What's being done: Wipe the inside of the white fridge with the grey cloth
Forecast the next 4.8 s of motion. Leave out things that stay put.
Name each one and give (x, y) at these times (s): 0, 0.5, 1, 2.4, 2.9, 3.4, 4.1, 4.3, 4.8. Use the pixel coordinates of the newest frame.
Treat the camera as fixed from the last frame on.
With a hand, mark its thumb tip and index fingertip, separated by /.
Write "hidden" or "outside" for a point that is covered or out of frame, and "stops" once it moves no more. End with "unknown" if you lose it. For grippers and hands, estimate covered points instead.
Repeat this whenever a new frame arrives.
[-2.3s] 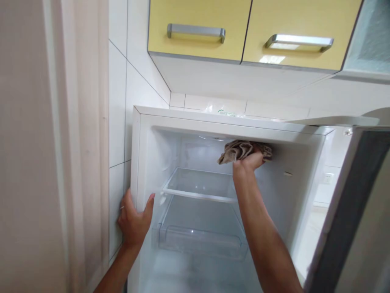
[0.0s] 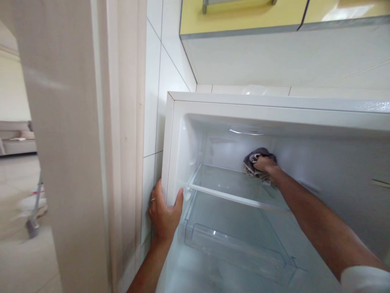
grey patterned cloth: (258, 162) (233, 163) (207, 165) (261, 174) (233, 166) (208, 165) (217, 186) (234, 187) (274, 186)

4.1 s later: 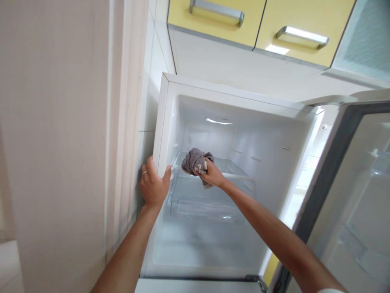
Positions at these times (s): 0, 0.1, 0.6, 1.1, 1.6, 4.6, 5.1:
grey patterned cloth: (197, 164) (210, 165) (236, 164) (232, 157) (239, 134) hidden outside
right hand: (194, 172)/(195, 164) (207, 170)/(208, 163) (230, 163)/(235, 161) (226, 154)/(231, 153) (236, 135)/(234, 134) unknown

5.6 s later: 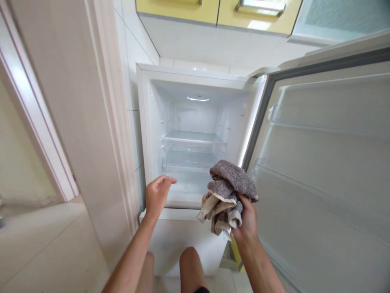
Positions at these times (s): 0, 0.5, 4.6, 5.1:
grey patterned cloth: (226, 196) (209, 187) outside outside
left hand: (168, 177)/(172, 177) (197, 194)/(186, 172) outside outside
right hand: (234, 191)/(233, 191) (215, 182)/(216, 182) unknown

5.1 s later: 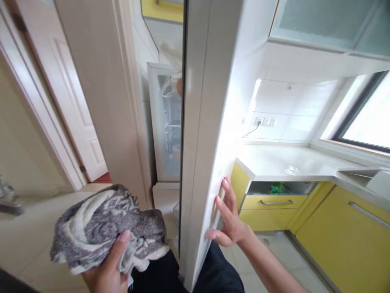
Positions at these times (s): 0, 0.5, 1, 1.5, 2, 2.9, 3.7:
grey patterned cloth: (108, 230) (116, 237) (149, 232) (150, 234) (156, 234) (189, 223) (200, 186)
white fridge door: (216, 134) (182, 107) (195, 120) (198, 121) (193, 118) stops
left hand: (135, 227)/(99, 218) (126, 231)/(105, 224) (154, 226)/(143, 217) (154, 227)/(142, 217) (160, 226)/(148, 217) (195, 221)/(180, 209) (203, 186)/(196, 184)
right hand: (203, 241)/(217, 203) (174, 185)/(166, 170) (187, 170)/(171, 155) (190, 164)/(175, 153) (187, 164)/(186, 155) (222, 196)/(214, 181) (205, 202)/(209, 175)

